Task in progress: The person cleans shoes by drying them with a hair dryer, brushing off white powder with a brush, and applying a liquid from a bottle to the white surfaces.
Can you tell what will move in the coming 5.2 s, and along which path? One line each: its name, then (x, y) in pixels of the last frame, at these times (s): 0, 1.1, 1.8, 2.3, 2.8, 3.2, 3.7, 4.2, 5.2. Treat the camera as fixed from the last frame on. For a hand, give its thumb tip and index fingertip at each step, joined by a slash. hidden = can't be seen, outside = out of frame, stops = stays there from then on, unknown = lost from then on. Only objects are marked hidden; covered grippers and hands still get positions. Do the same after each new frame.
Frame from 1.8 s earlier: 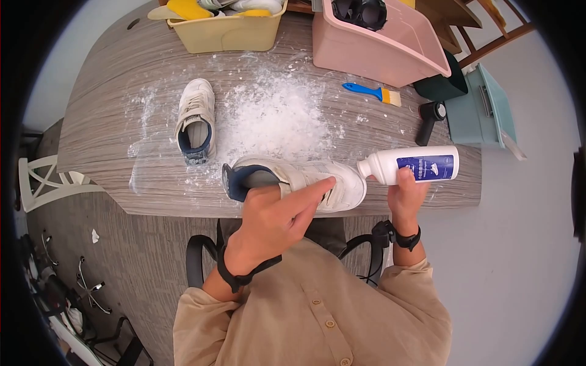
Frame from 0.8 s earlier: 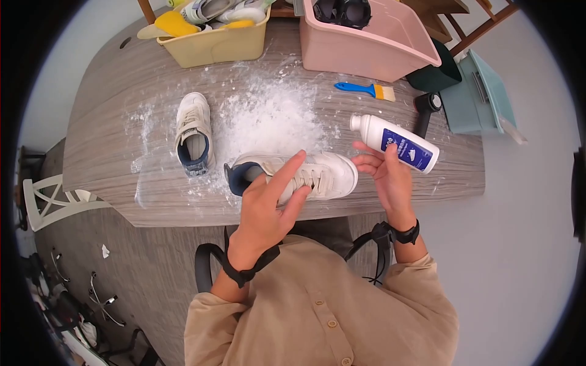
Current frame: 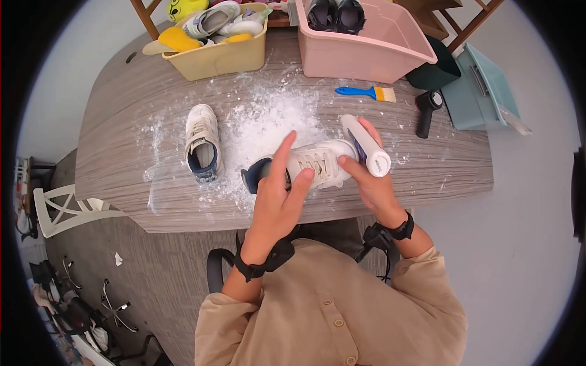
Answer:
white sneaker with blue heel: (302, 167) (281, 171) (276, 175) (277, 177) (280, 179) stops
white bottle with blue label: (365, 146) (400, 161) (395, 187) (393, 181) (396, 178) (396, 179) (397, 178) (395, 180) (393, 198)
left hand: (307, 168)/(290, 133) (297, 170)/(287, 152) (297, 175)/(289, 156) (306, 184)/(302, 162) (306, 187)/(301, 163) (310, 191)/(304, 164) (309, 193)/(303, 166) (314, 196)/(309, 167) (319, 204)/(323, 172)
right hand: (340, 160)/(358, 120) (406, 168)/(392, 151) (381, 200)/(381, 172) (383, 188)/(385, 171) (396, 184)/(391, 165) (396, 188)/(389, 166) (396, 187)/(391, 165) (390, 189)/(392, 167) (376, 211)/(374, 182)

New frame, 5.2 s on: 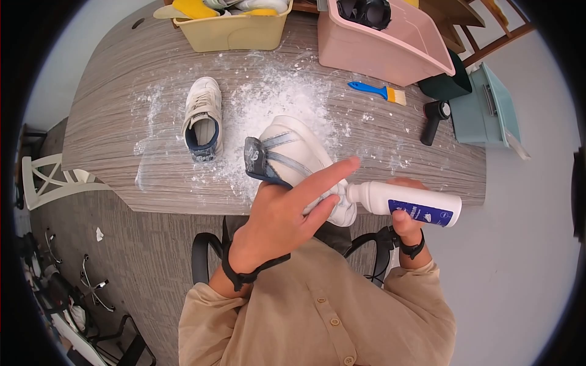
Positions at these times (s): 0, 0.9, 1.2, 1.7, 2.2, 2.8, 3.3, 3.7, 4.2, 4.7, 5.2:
white sneaker with blue heel: (301, 170) (306, 171) (304, 176) (279, 149) (300, 168) (303, 173) (305, 174) (308, 179) (312, 181) (315, 187) (318, 190)
white bottle with blue label: (406, 202) (399, 200) (408, 157) (401, 152) (380, 180) (375, 202) (375, 205) (378, 208) (381, 210) stops
left hand: (335, 200)/(347, 167) (339, 200)/(351, 161) (315, 174)/(309, 127) (293, 165)/(295, 116) (304, 160)/(296, 109) (306, 168)/(298, 114) (307, 172)/(302, 118) (310, 173)/(305, 116) (313, 176)/(311, 122) (315, 184)/(317, 128) (323, 191)/(322, 133)
right hand: (388, 213)/(387, 183) (378, 213)/(380, 180) (421, 155)/(397, 144) (383, 160)/(383, 141) (354, 192)/(354, 167) (349, 210)/(350, 182) (345, 209)/(350, 179) (346, 209)/(354, 182) (348, 210)/(361, 183) (347, 212)/(364, 183) (344, 206)/(364, 179)

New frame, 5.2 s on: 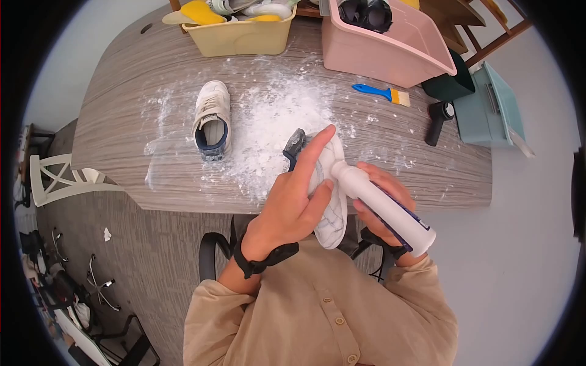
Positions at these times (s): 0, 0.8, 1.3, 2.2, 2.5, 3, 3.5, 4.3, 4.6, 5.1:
white sneaker with blue heel: (321, 185) (328, 184) (329, 175) (323, 180) (324, 181) (325, 180) (315, 172) (312, 172) (312, 173) (318, 170)
white bottle with blue label: (384, 207) (411, 152) (393, 131) (381, 219) (386, 219) (400, 207) (408, 182) (408, 186) (404, 179) (406, 147)
left hand: (326, 186)/(325, 131) (332, 191)/(321, 129) (339, 180)/(322, 127) (333, 162)/(324, 141) (333, 162)/(325, 138) (341, 177)/(335, 151) (336, 172)/(331, 151) (334, 181)/(335, 157) (336, 179)/(335, 149) (344, 183)/(339, 148)
right hand: (347, 201)/(365, 175) (395, 154)/(389, 136) (393, 131)/(367, 119) (351, 213)/(373, 189) (352, 208)/(376, 187) (363, 202)/(385, 173) (379, 186)/(383, 155) (372, 191)/(382, 161) (372, 184)/(384, 156) (405, 151)/(380, 138)

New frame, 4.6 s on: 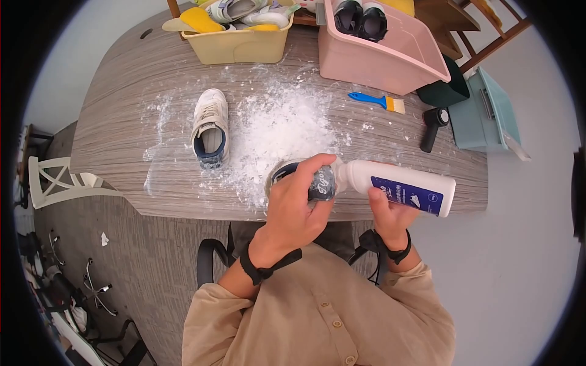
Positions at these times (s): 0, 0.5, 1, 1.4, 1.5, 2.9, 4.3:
white sneaker with blue heel: (308, 181) (314, 179) (323, 179) (315, 174) (314, 173) (301, 161) (300, 141)
white bottle with blue label: (397, 187) (400, 155) (405, 159) (407, 180) (405, 191) (406, 204) (407, 183)
left hand: (331, 187)/(330, 158) (339, 191)/(334, 157) (316, 175)/(316, 142) (320, 167)/(323, 156) (323, 169)/(323, 157) (335, 191)/(339, 182) (324, 177)/(322, 155)
right hand: (367, 191)/(378, 164) (399, 159)/(374, 147) (402, 166)/(380, 140) (389, 191)/(390, 156) (381, 202)/(390, 164) (369, 213)/(386, 170) (382, 194)/(387, 164)

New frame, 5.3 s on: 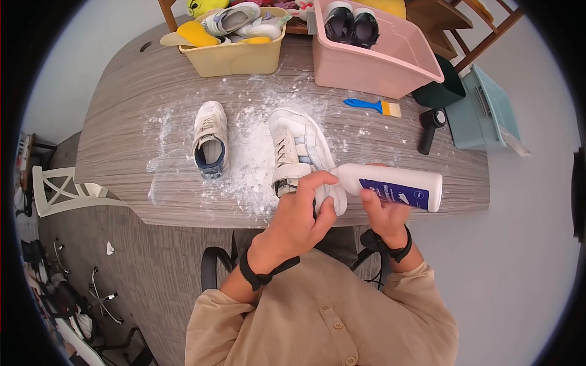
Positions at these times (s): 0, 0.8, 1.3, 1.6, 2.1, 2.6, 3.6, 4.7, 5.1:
white sneaker with blue heel: (305, 160) (313, 173) (318, 171) (315, 172) (308, 171) (306, 172) (310, 170) (300, 169) (308, 173)
white bottle with blue label: (388, 186) (382, 148) (385, 111) (375, 107) (379, 137) (380, 157) (393, 153) (389, 194) (385, 162)
left hand: (329, 204)/(327, 178) (334, 217)/(337, 205) (339, 218)/(339, 210) (341, 214)/(334, 208) (335, 208)/(323, 203) (328, 203)/(318, 200) (332, 202)/(323, 197) (323, 194)/(314, 190) (328, 197)/(318, 191)
right hand: (359, 196)/(368, 167) (354, 153)/(359, 144) (366, 117)/(358, 115) (351, 119)/(348, 119) (352, 148)/(356, 139) (353, 175)/(361, 158) (367, 166)/(372, 154) (361, 209)/(366, 185) (358, 182)/(366, 165)

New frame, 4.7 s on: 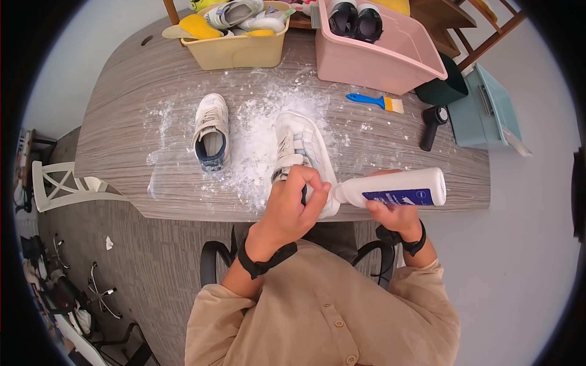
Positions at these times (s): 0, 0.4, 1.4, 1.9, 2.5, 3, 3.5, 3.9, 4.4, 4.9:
white sneaker with blue heel: (303, 161) (311, 165) (308, 181) (301, 174) (300, 174) (301, 176) (304, 178) (307, 177) (302, 176) (311, 178)
white bottle with blue label: (392, 188) (388, 156) (386, 211) (399, 160) (391, 191) (398, 195) (392, 159) (397, 192) (381, 214) (370, 149)
left hand: (326, 187)/(316, 183) (331, 190)/(320, 184) (314, 169)/(302, 163) (329, 198)/(310, 144) (317, 185)/(301, 150) (313, 176)/(298, 152) (319, 181)/(305, 159) (323, 181)/(309, 163) (303, 163)/(290, 150) (279, 144)/(290, 136)
right hand: (364, 203)/(369, 179) (361, 176)/(369, 159) (355, 225)/(359, 195) (365, 179)/(375, 151) (352, 203)/(363, 166) (355, 204)/(364, 174) (352, 180)/(358, 156) (358, 202)/(367, 172) (346, 214)/(359, 186) (360, 151)/(340, 145)

